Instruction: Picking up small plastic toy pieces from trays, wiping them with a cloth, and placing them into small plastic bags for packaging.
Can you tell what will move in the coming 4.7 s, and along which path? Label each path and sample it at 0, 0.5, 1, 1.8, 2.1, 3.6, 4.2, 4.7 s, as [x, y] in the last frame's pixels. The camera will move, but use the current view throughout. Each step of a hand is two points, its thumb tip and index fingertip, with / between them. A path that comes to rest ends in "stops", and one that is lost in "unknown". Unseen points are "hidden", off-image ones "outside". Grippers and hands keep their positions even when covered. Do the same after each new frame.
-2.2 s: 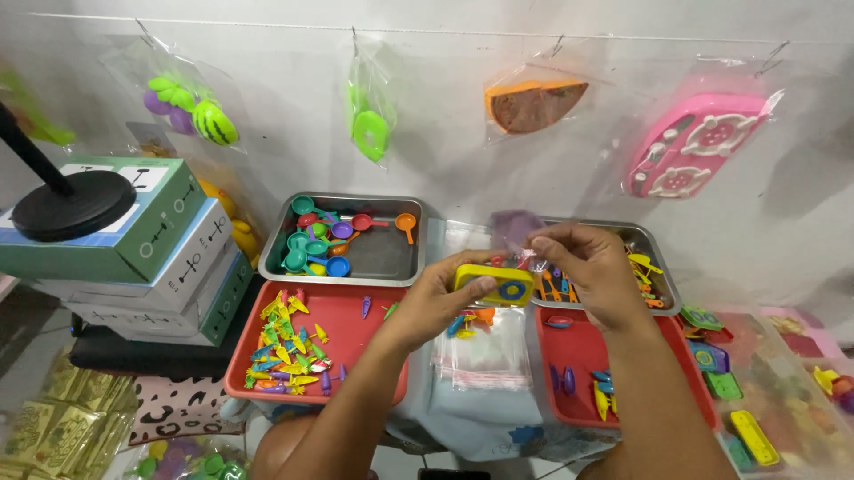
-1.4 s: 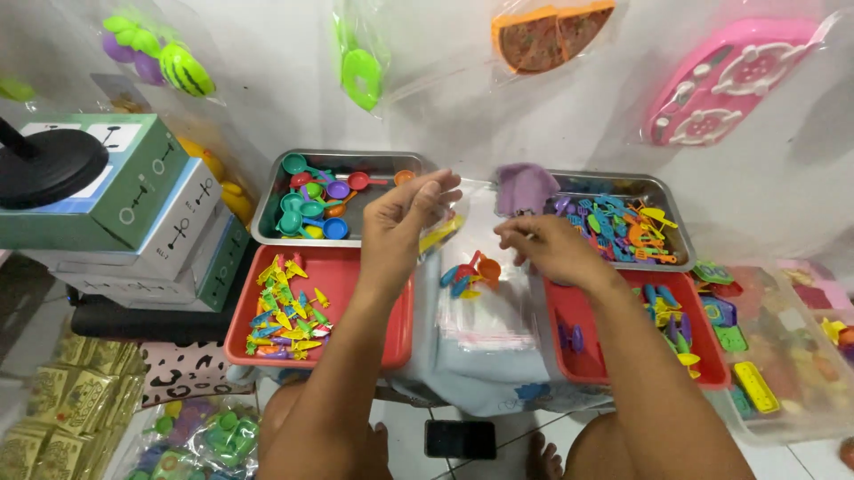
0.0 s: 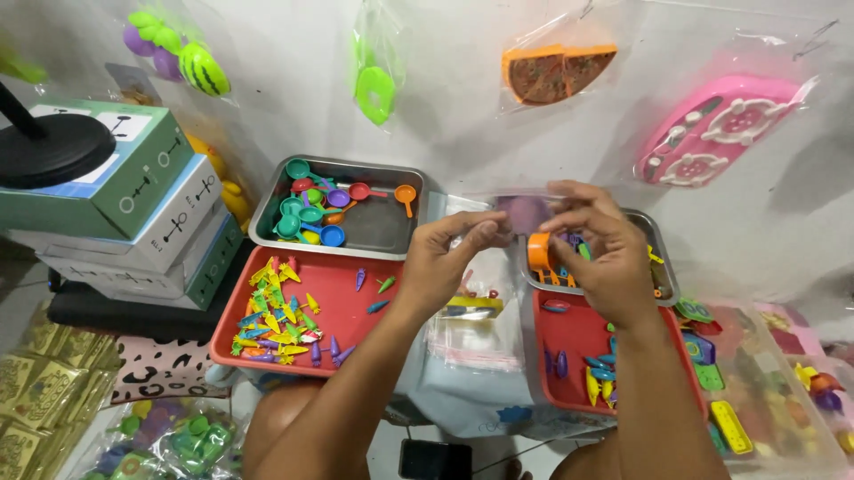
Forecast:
yellow toy stove: [474, 305] [467, 306] [469, 306] [472, 300] [478, 288] [525, 300] [510, 295] [444, 244]
clear plastic bag: [487, 260] [482, 262] [483, 264] [479, 250] [518, 207] [532, 198] [537, 179] [433, 133]
orange toy pot: [539, 251] [564, 208] [516, 223] [494, 201] [518, 176] [513, 261] [498, 252] [421, 207]
left hand: [494, 234]/[503, 219] [503, 241]/[508, 230] [512, 250]/[509, 221] [499, 253]/[492, 211] [502, 266]/[508, 254] [516, 299]/[523, 276] [505, 287]/[507, 259] [442, 223]/[441, 209]
right hand: [551, 243]/[550, 231] [588, 203]/[586, 185] [535, 214]/[529, 213] [505, 240]/[507, 229] [530, 233]/[543, 193] [532, 217]/[533, 215] [503, 240]/[506, 231] [493, 253]/[485, 241]

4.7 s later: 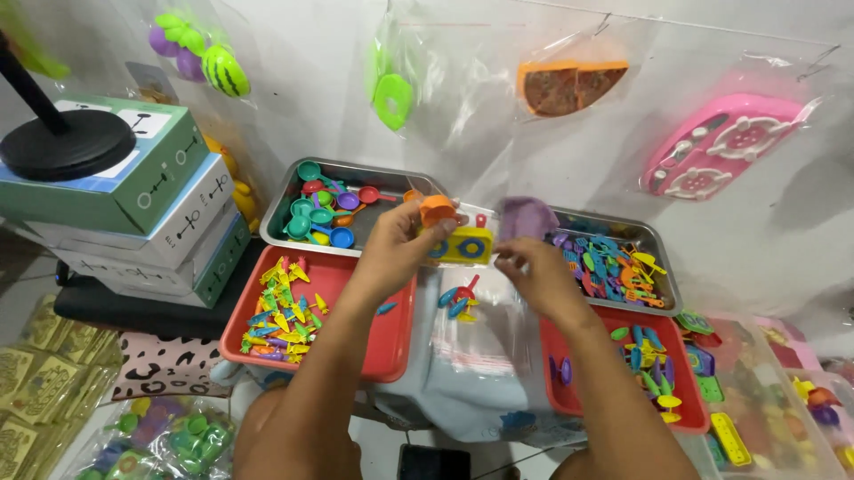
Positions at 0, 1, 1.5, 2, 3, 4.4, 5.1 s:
yellow toy stove: [458, 248] [469, 262] [507, 302] [503, 307] [496, 314] [494, 317] [516, 297]
clear plastic bag: [451, 140] [467, 154] [540, 218] [516, 265] [515, 267] [511, 267] [552, 223]
orange toy pot: [438, 211] [449, 226] [494, 268] [491, 293] [490, 305] [484, 304] [498, 262]
red toy pan: [466, 293] [495, 292] [560, 247] [574, 221] [589, 218] [537, 252] [597, 230]
left hand: [457, 227]/[455, 214] [472, 242]/[469, 228] [506, 287]/[510, 268] [525, 270]/[528, 257] [527, 283]/[540, 264] [525, 252]/[531, 238] [532, 280]/[535, 266]
right hand: [503, 259]/[495, 248] [508, 291]/[512, 283] [594, 240]/[593, 237] [618, 218]/[613, 210] [612, 215]/[616, 213] [519, 275]/[551, 201] [561, 229]/[565, 213]

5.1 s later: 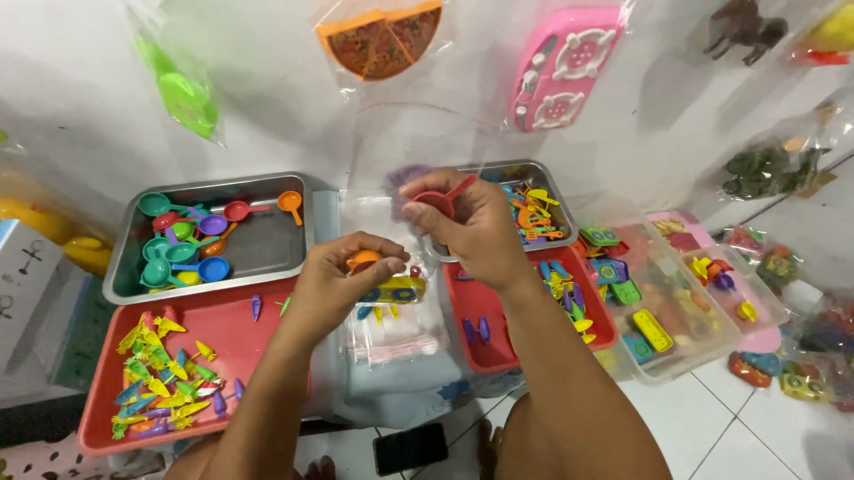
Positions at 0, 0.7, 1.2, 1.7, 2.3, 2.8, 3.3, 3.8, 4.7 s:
yellow toy stove: [392, 292] [393, 302] [380, 296] [300, 267] [313, 276] [318, 276] [315, 267] [377, 299] [367, 302]
clear plastic bag: [400, 207] [385, 205] [384, 184] [260, 162] [287, 162] [284, 160] [279, 155] [385, 236] [366, 256]
orange toy pot: [364, 261] [370, 264] [353, 258] [261, 236] [281, 242] [284, 243] [277, 238] hidden hidden
red toy pan: [434, 205] [408, 241] [401, 263] [308, 229] [325, 241] [332, 243] [323, 233] [398, 281] hidden
pair of blue toy pieces: [363, 312] [363, 312] [363, 312] [363, 312] [359, 311] [366, 310] [393, 267] [400, 219] [378, 222]
left hand: [403, 270]/[404, 253] [403, 279]/[403, 257] [385, 262]/[383, 236] [294, 223]/[288, 205] [311, 236]/[309, 216] [316, 237]/[314, 218] [312, 228]/[308, 206] [380, 260]/[385, 241] [382, 264]/[384, 247]
right hand: [405, 213]/[404, 194] [411, 217]/[403, 202] [399, 244]/[391, 207] [363, 320]/[357, 295] [361, 313]/[349, 296] [371, 308]/[369, 301] [406, 263]/[405, 249] [415, 224]/[416, 215] [384, 229]/[390, 222]

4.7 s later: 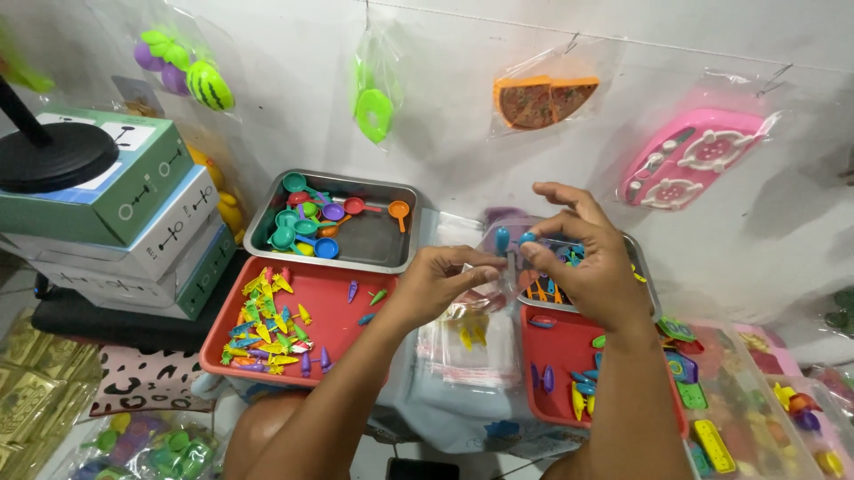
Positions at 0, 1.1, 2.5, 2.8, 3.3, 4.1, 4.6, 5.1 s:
yellow toy stove: [472, 307] [471, 305] [481, 312] [484, 316] [486, 319] [488, 321] [492, 298] [495, 313]
clear plastic bag: [488, 267] [502, 231] [511, 213] [510, 213] [509, 216] [508, 215] [513, 206] [519, 206]
red toy pan: hidden [501, 297] [511, 287] stops
pair of blue toy pieces: [514, 240] [517, 212] [494, 263] [493, 261] [487, 263] [479, 269] [486, 266] [482, 272]
left hand: [495, 278]/[500, 264] [494, 283]/[499, 268] [493, 295]/[494, 272] [495, 296]/[493, 271] [496, 296]/[488, 276] [500, 304]/[496, 274] [498, 312]/[499, 267] [505, 308]/[499, 264]
right hand: [520, 247]/[524, 242] [524, 237]/[525, 222] [504, 256]/[500, 239] [502, 249]/[500, 235] [506, 242]/[503, 244] [499, 246]/[496, 258] [500, 235]/[497, 240] [491, 240]/[491, 241]

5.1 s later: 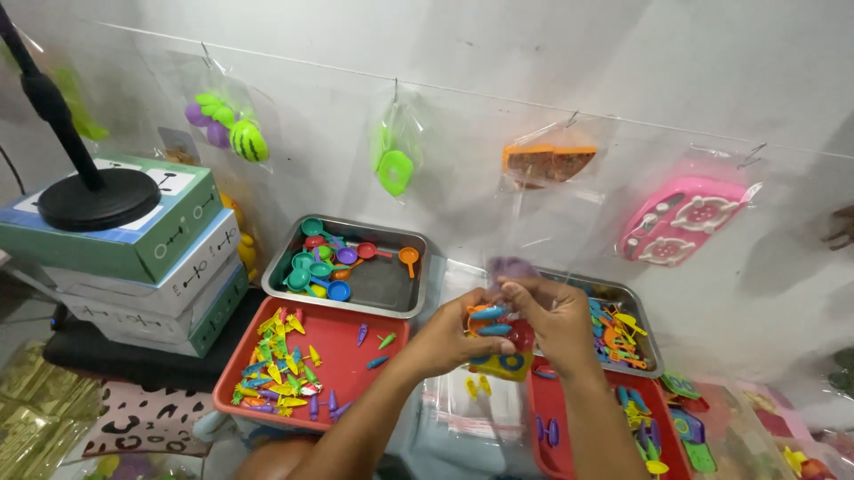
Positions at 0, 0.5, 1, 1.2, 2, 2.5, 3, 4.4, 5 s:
yellow toy stove: [500, 361] [458, 319] [454, 326] [455, 331] [486, 346] [493, 341] [489, 347] hidden [473, 361]
clear plastic bag: [523, 260] [462, 241] [472, 243] [464, 242] [484, 255] [487, 267] [516, 284] [495, 335] [489, 314]
orange toy pot: [480, 317] [433, 290] [434, 294] [437, 295] [462, 307] [468, 303] [472, 319] hidden [466, 349]
red toy pan: [519, 335] [470, 294] [468, 301] [470, 302] [501, 320] [509, 316] [507, 336] hidden [492, 352]
pair of blue toy pieces: [491, 321] [441, 292] [442, 295] [445, 295] [466, 304] [472, 305] [479, 323] hidden [467, 361]
pair of yellow toy pieces: [478, 387] [478, 387] [479, 367] [499, 329] [513, 298] [514, 293] [548, 290] [542, 301] [518, 305]
left hand: [511, 356]/[504, 313] [470, 306]/[462, 280] [467, 310]/[461, 289] [469, 307]/[463, 291] [496, 312]/[491, 305] [502, 313]/[499, 300] [503, 341]/[503, 321] [504, 325]/[506, 312] [495, 304]/[498, 297]
right hand: [497, 290]/[497, 291] [508, 339]/[504, 323] [488, 377]/[486, 370] [504, 347]/[503, 336] [519, 319]/[519, 282] [508, 305]/[509, 298] [541, 292]/[534, 295] [544, 307]/[540, 302] [517, 314]/[536, 256]

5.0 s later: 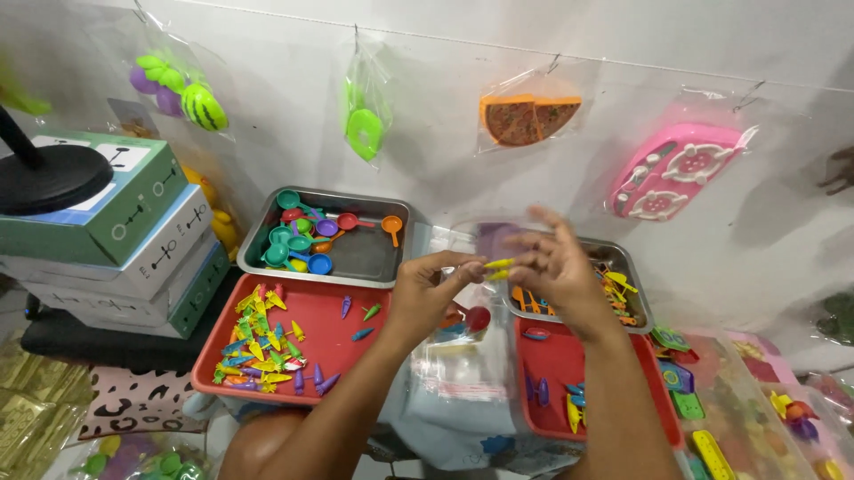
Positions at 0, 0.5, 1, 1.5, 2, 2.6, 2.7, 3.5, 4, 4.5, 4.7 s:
yellow toy stove: [458, 329] [475, 331] [468, 326] [469, 318] stops
clear plastic bag: [474, 280] [489, 275] [484, 261] [483, 253] [483, 252] [479, 255] [479, 255] [476, 281] [471, 280] [471, 287] [472, 290]
orange toy pot: [451, 317] [457, 293] [451, 286] [453, 284] [454, 281] [453, 282] [451, 281] [461, 297] [454, 305] [455, 296] [456, 296]
red toy pan: [478, 319] [496, 314] [489, 301] [491, 300] [491, 295] [492, 298] [490, 296] [492, 306] [484, 312] [485, 306] [486, 304]
pair of blue toy pieces: [452, 329] [469, 327] [460, 322] [461, 317] stops
pair of yellow toy pieces: [499, 269] [518, 252] [492, 265] [497, 266] [482, 270] [480, 269] [482, 272] [489, 292] [485, 294] stops
left hand: [479, 269]/[483, 261] [489, 311]/[495, 286] [483, 300]/[483, 280] [484, 298]/[481, 270] [486, 297]/[481, 265] [482, 303]/[480, 268] [482, 296]/[480, 263] [452, 258]/[460, 263] [451, 264]/[454, 264] [456, 286]/[418, 233] [449, 285]/[439, 240]
right hand: [502, 278]/[523, 215] [518, 256]/[513, 243] [509, 258]/[506, 250] [514, 250]/[507, 257] [499, 264]/[497, 256] [497, 264]/[497, 254] [503, 260]/[501, 253] [512, 271]/[510, 262] [517, 250]/[514, 272] [509, 274]/[511, 256] [509, 276]/[515, 250]

